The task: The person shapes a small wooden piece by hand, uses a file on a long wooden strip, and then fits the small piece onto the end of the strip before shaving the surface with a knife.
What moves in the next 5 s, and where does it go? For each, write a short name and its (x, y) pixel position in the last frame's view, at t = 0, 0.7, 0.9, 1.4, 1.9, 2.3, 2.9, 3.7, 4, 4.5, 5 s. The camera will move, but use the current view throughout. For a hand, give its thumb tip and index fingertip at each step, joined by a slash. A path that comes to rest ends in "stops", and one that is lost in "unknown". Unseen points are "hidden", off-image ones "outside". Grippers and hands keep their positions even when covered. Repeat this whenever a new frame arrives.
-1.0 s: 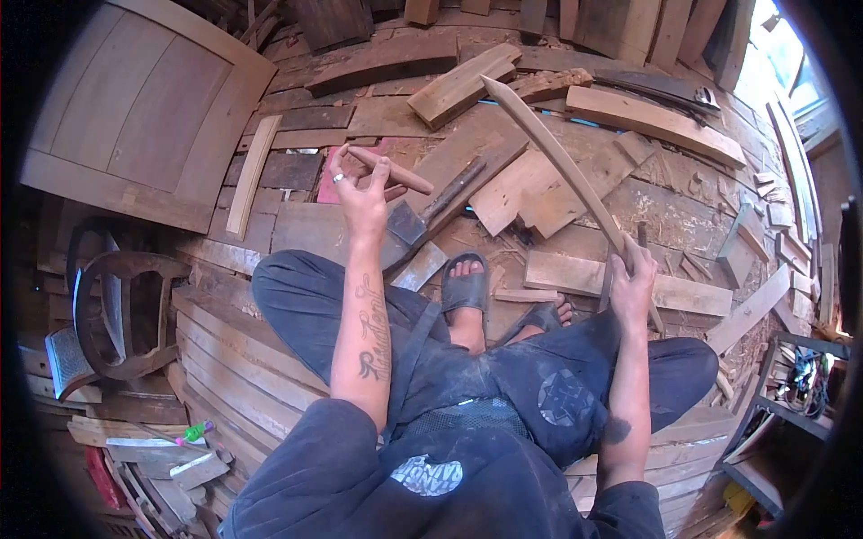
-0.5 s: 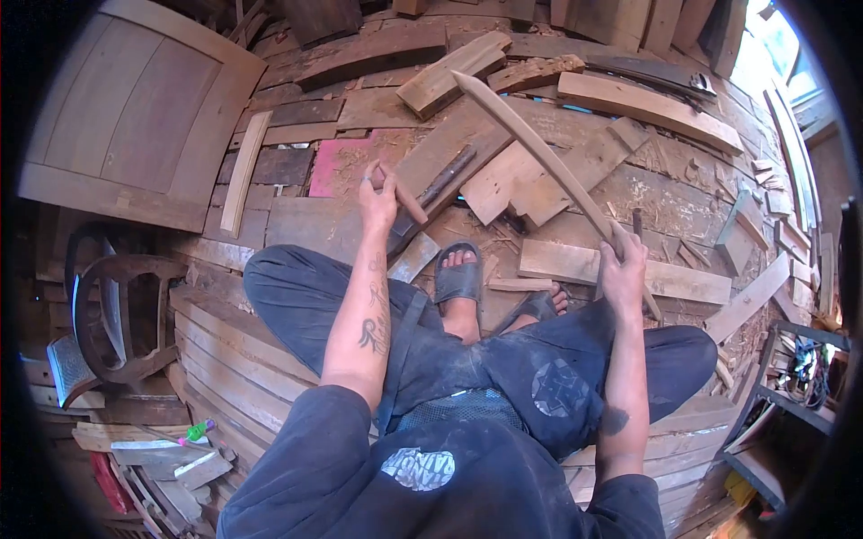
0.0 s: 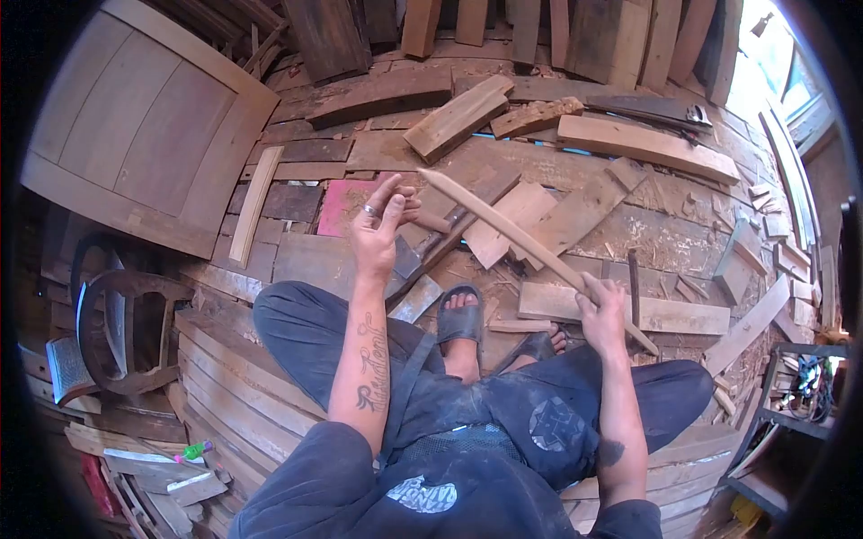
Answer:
long pointed wooden strip: (539, 252) (494, 256) (474, 265) (469, 255) (396, 194) (325, 199) (316, 224) (324, 299) (374, 261) (380, 259) (461, 258)
short rounded brown wooden piece: (422, 218) (523, 147) stops
small piece of sandpaper: hidden hidden hidden hidden hidden hidden outside outside outside outside (284, 327)
left hand: (398, 198)/(400, 179) (357, 196)/(356, 183) (303, 200)/(303, 194) (295, 202)/(285, 195) (198, 344)/(196, 323) (385, 469)/(349, 463) (371, 468)/(347, 463) (298, 537)/(297, 532) outside outside (295, 325)/(291, 320)
right hand: (581, 299)/(584, 277) (564, 311)/(568, 285) (567, 315)/(572, 293) (571, 303)/(576, 279) (595, 251)/(588, 232) (476, 226)/(459, 204) (441, 217)/(436, 200) (393, 290)/(393, 253) (439, 253)/(434, 230) (452, 253)/(447, 230) (536, 252)/(527, 232)

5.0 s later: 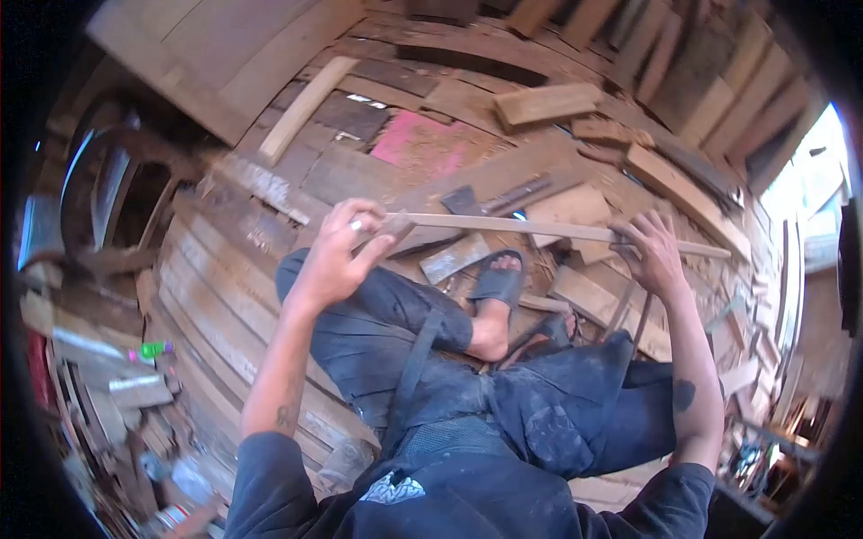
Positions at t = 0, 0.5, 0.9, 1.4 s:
long pointed wooden strip: (553, 229) (598, 217) (608, 219) (548, 263)
small piece of sandpaper: (394, 230) (520, 269) (557, 273) (578, 234)
left hand: (383, 235)/(375, 228) (502, 268)/(491, 266) (542, 280)/(532, 282) (497, 316)/(506, 279)
right hand: (619, 248)/(619, 229) (630, 213)/(627, 193) (556, 284)/(550, 258) (581, 244)/(578, 232)

